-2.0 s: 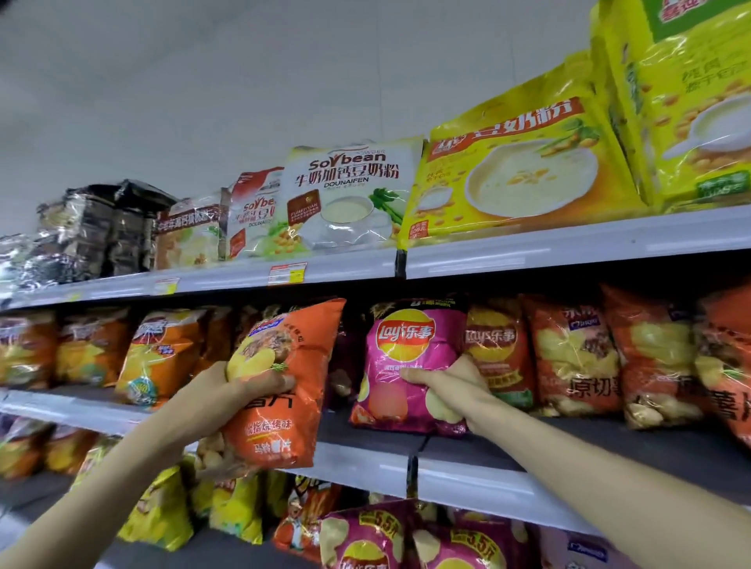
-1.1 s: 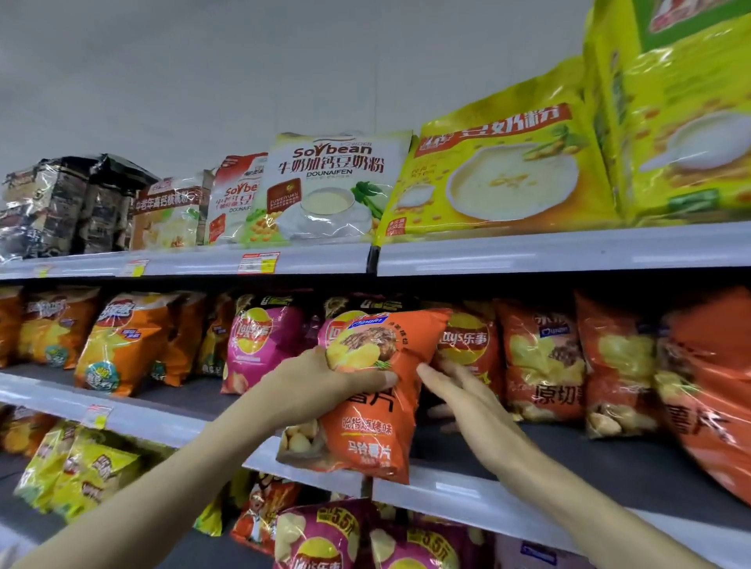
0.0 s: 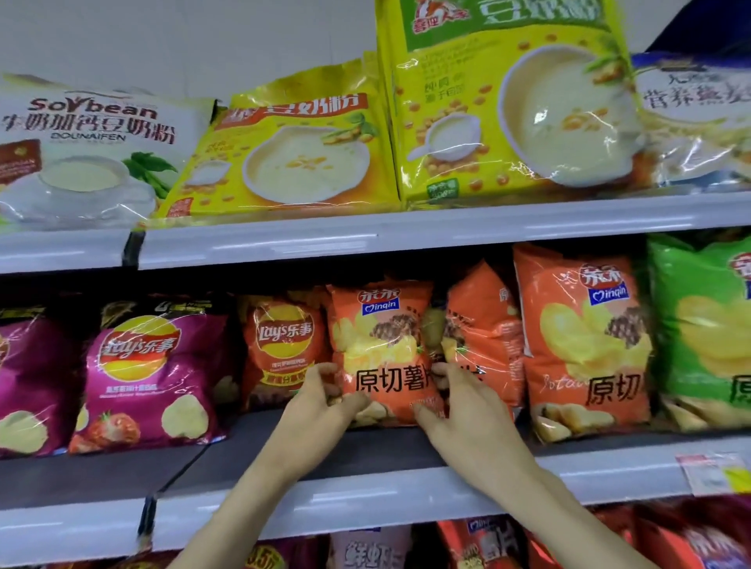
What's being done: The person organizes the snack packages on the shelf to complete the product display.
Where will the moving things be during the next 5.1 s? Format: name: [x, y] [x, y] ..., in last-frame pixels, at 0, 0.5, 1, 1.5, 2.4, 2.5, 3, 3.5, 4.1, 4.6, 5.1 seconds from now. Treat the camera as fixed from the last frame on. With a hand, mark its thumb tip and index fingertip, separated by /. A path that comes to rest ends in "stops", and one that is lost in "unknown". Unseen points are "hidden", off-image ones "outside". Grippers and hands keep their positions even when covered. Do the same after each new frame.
orange Qinqin potato chip bag: [383, 352] [398, 347] stops
red Qinqin potato chip bag: [575, 543] [575, 543] [575, 543] [575, 543] [575, 543] [575, 543] [575, 543] [575, 543] outside outside outside
red Qinqin potato chip bag: [692, 543] [692, 543] [692, 543] [692, 543] [692, 543] [692, 543] [692, 543] [692, 543] [692, 543] [692, 543] outside
left hand: [370, 394]/[343, 364] [388, 427]/[364, 368] [365, 409]/[355, 412] outside/[301, 548] outside outside outside outside outside outside outside/[567, 560]
right hand: [417, 400]/[433, 363] [417, 403]/[436, 374] [420, 409]/[439, 381] outside/[392, 514] outside outside outside outside outside outside outside

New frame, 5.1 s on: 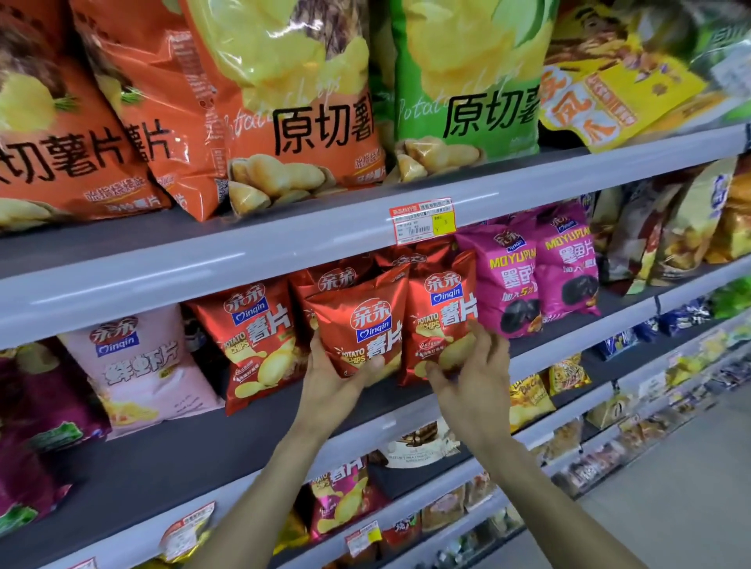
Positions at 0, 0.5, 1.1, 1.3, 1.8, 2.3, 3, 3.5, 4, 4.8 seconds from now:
red Qinqin potato chip bag: [360, 326] [340, 334] [343, 347] [344, 347] [344, 347] hidden hidden hidden hidden hidden
left hand: [382, 358]/[329, 323] [351, 351]/[330, 332] [342, 365]/[328, 341] [323, 393]/[305, 361] [511, 378]/[501, 343] outside outside outside outside outside
right hand: [426, 366]/[472, 324] [424, 356]/[467, 308] [428, 360]/[460, 321] [452, 376]/[483, 333] [593, 358]/[599, 348] outside outside outside outside outside

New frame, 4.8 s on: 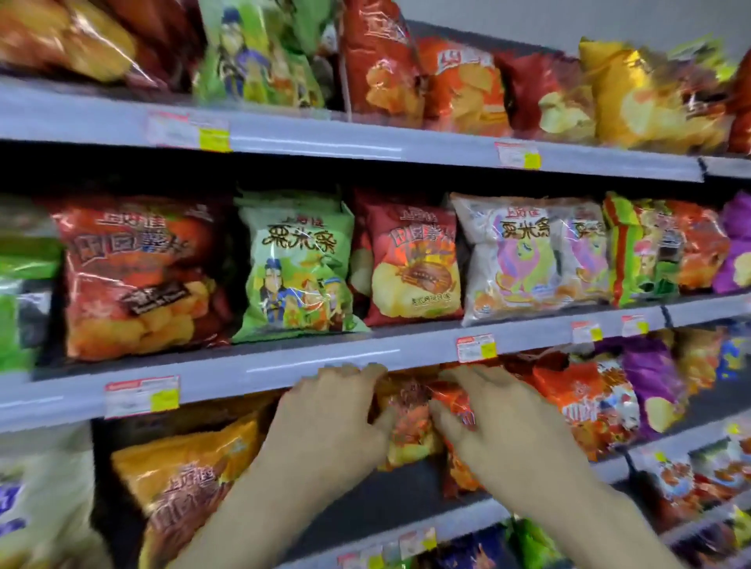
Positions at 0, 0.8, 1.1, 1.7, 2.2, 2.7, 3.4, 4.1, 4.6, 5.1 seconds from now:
red-orange Oishi tomato chip bag: [88, 41] [88, 41] [121, 26] outside outside outside outside [267, 55] [260, 52] [260, 52]
pale green corn stick bag: [261, 53] [261, 53] [257, 49] [265, 39] [206, 25] [101, 32] [88, 12] stops
red-orange Oishi tomato chip bag: [381, 65] [381, 65] [381, 65] [381, 65] [381, 65] [381, 65] [364, 67] [374, 75] [375, 84] [380, 70]
left hand: [401, 398]/[391, 360] outside [138, 12]/outside outside outside outside outside [261, 14]/outside outside outside
right hand: [429, 398]/[437, 373] [258, 15]/outside [217, 30]/[296, 2] [221, 37]/[316, 41] [168, 12]/[247, 34] [22, 10]/[186, 14] [351, 26]/outside [364, 61]/[416, 33] [341, 70]/[406, 69] [342, 51]/[425, 28]

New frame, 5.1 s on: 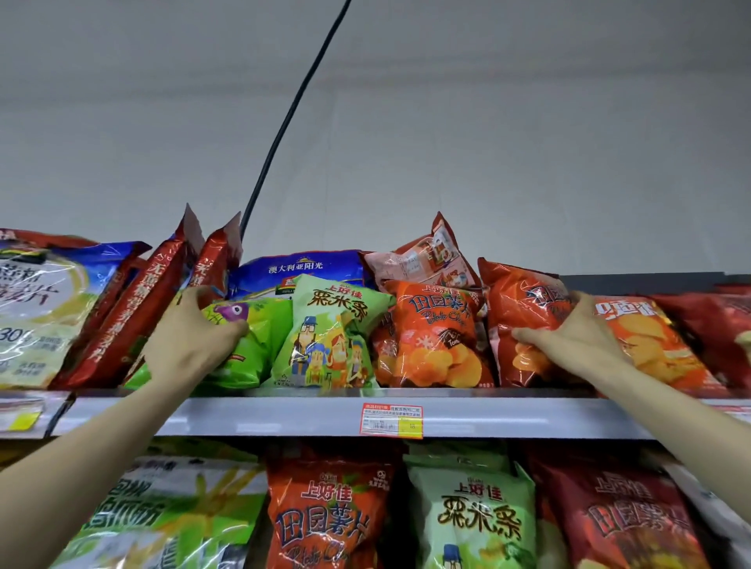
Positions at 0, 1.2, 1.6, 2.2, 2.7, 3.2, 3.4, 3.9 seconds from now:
bright green snack bag: [229, 344] [235, 326] [235, 326] [235, 326] [235, 326] [235, 326] hidden hidden
red-orange Oishi tomato chip bag: [528, 323] [525, 330] [542, 332] [545, 296] [492, 226] [573, 240] [658, 263] [672, 323]
orange ridged chip bag with white lettering: [645, 340] [645, 340] [630, 341] [627, 342] [592, 327] [551, 348] [560, 340] [560, 340]
left hand: [248, 321]/[213, 289] [512, 340]/[480, 310] [594, 335]/[502, 284] [583, 307]/[513, 247] [536, 228]/[454, 187] [608, 244]/[527, 192] [697, 276]/[613, 218] [701, 320]/[616, 280]
right hand: [504, 328]/[575, 297] [554, 340]/[568, 305] [653, 351]/[681, 321] [640, 356]/[656, 344] [617, 372]/[608, 332] [601, 357]/[602, 337] [735, 349]/[729, 324] outside

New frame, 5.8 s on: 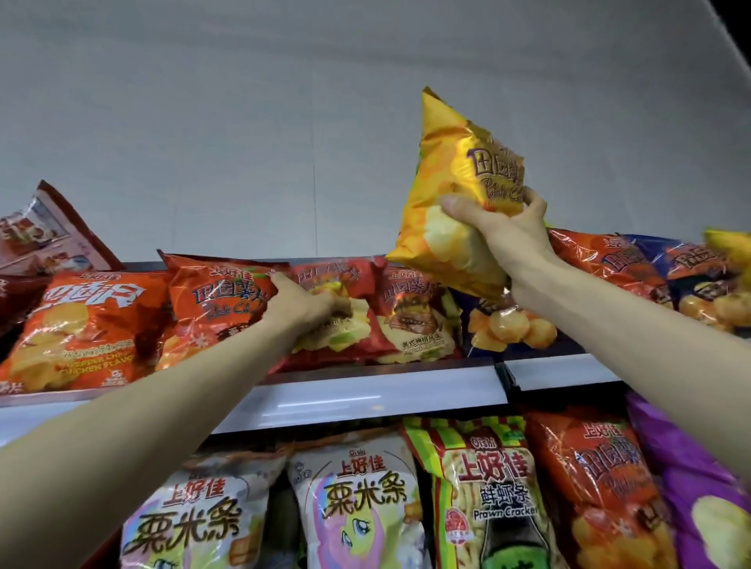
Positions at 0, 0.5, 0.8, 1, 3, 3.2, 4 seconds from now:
dark red Oishi chip bag: [329, 313] [282, 266] [243, 226] [209, 192] [400, 301] stops
yellow Oishi chip bag: [460, 197] [377, 264] [333, 299] [316, 320] [368, 311] [368, 311] hidden
red-orange Oishi tomato chip bag: [608, 267] [608, 267] [608, 267] [608, 267] [608, 267] [618, 285] [578, 266]

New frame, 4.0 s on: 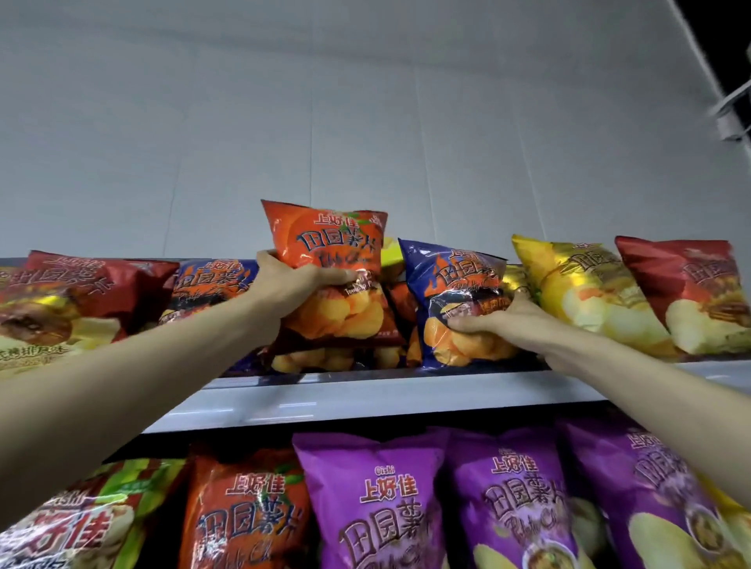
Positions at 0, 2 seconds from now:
red-orange Oishi tomato chip bag: [332, 276] [479, 303]
dark blue Oishi barbecue chip bag: [460, 305] [378, 300]
left hand: [354, 273]/[301, 265] [527, 315]/[499, 315]
right hand: [445, 326]/[489, 300] [665, 323]/[651, 291]

